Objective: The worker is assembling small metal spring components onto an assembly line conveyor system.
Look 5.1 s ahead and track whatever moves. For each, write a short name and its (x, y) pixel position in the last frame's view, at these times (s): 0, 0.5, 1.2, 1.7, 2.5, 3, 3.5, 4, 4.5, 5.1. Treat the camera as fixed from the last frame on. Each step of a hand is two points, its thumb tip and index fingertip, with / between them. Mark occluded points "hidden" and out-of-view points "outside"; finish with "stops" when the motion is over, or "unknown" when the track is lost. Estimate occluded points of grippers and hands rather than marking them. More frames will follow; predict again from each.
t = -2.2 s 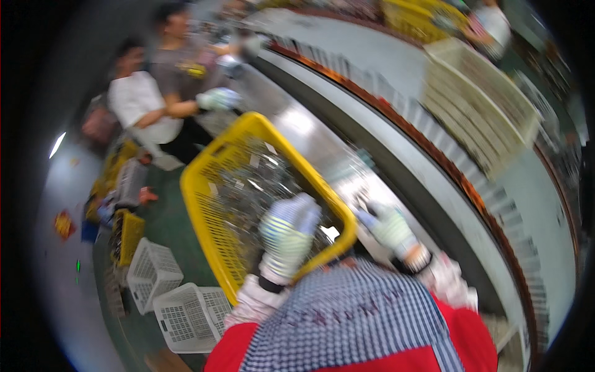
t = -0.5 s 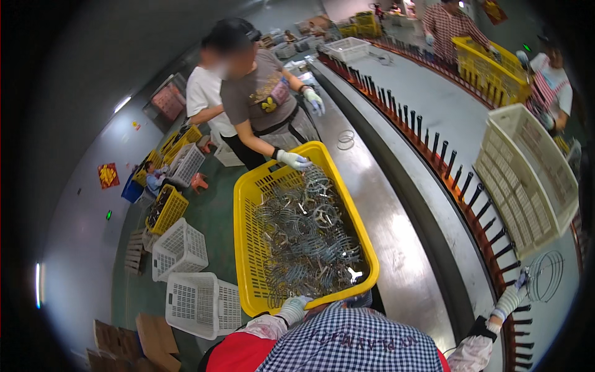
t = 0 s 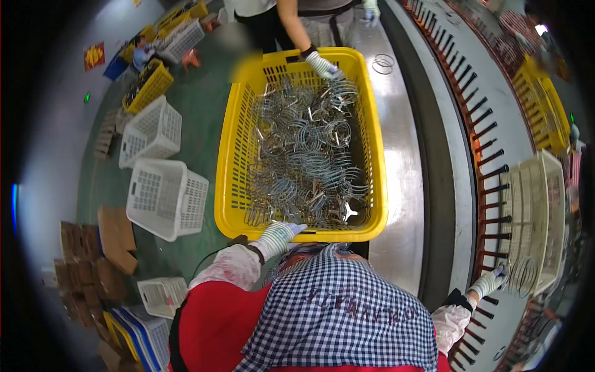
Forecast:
coiled metal spring with stem: (522, 276) (515, 132) stops
coiled metal spring with stem: hidden hidden hidden hidden (403, 182) (510, 357) outside (496, 348) (502, 330) (513, 251)
left hand: (303, 240)/(302, 228) (267, 169)/(260, 156) (272, 158)/(270, 160) (261, 154)/(262, 159) (385, 177)/(388, 185) (385, 181)/(380, 197) (344, 193)/(347, 207) (266, 183)/(280, 185) (273, 182)/(274, 174) (276, 195)/(275, 187)
right hand: (501, 266)/(503, 266) (466, 260)/(484, 254) (439, 275)/(458, 271) (434, 264)/(452, 254) (426, 212)/(439, 195) (508, 328)/(507, 325) (477, 361)/(482, 361) (487, 335)/(488, 334) (484, 315)/(482, 314) (458, 273)/(464, 267)

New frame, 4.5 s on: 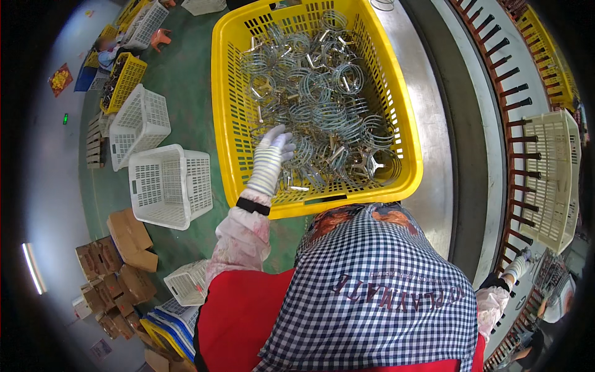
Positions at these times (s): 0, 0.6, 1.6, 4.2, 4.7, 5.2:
coiled metal spring with stem: hidden (307, 137) (520, 160) hidden (548, 284) (560, 246)
left hand: (287, 132)/(287, 124) (294, 148)/(292, 140) (444, 102)/(437, 82) (348, 175)/(355, 169) (348, 174)/(354, 169) (342, 177)/(349, 173)
right hand: (529, 254)/(526, 252) (503, 205)/(508, 199) (469, 178)/(459, 176) (527, 282)/(535, 285) (531, 256)/(537, 255) (536, 226)/(540, 223)

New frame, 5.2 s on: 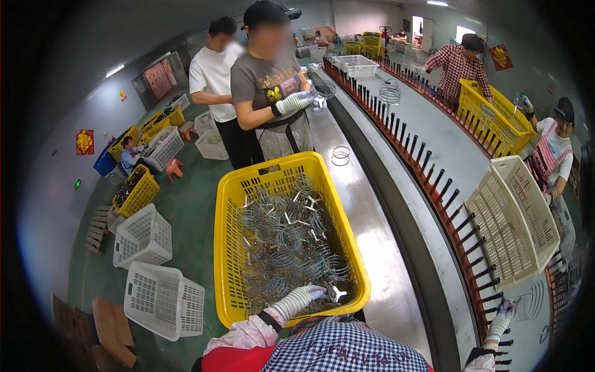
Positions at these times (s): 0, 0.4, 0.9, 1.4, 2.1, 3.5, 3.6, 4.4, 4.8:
coiled metal spring with stem: (528, 300) (534, 236) hidden (538, 334) (531, 323) (513, 222) stops
coiled metal spring with stem: hidden hidden hidden hidden hidden (354, 232) (355, 228) (420, 235) (415, 237)
left hand: (321, 294)/(326, 293) (354, 281)/(354, 281) (360, 279)/(356, 279) (345, 264)/(346, 264) (319, 255)/(319, 250) (344, 243)/(346, 239) (344, 237)/(346, 232) (404, 243)/(405, 234) (405, 242)/(402, 238)
right hand: (503, 305)/(507, 301) (514, 259)/(517, 254) (542, 325)/(541, 326) (522, 331)/(517, 335) (512, 317)/(510, 316) (457, 259)/(467, 251) (445, 263)/(455, 254) (415, 267)/(404, 271) (414, 270)/(405, 269)

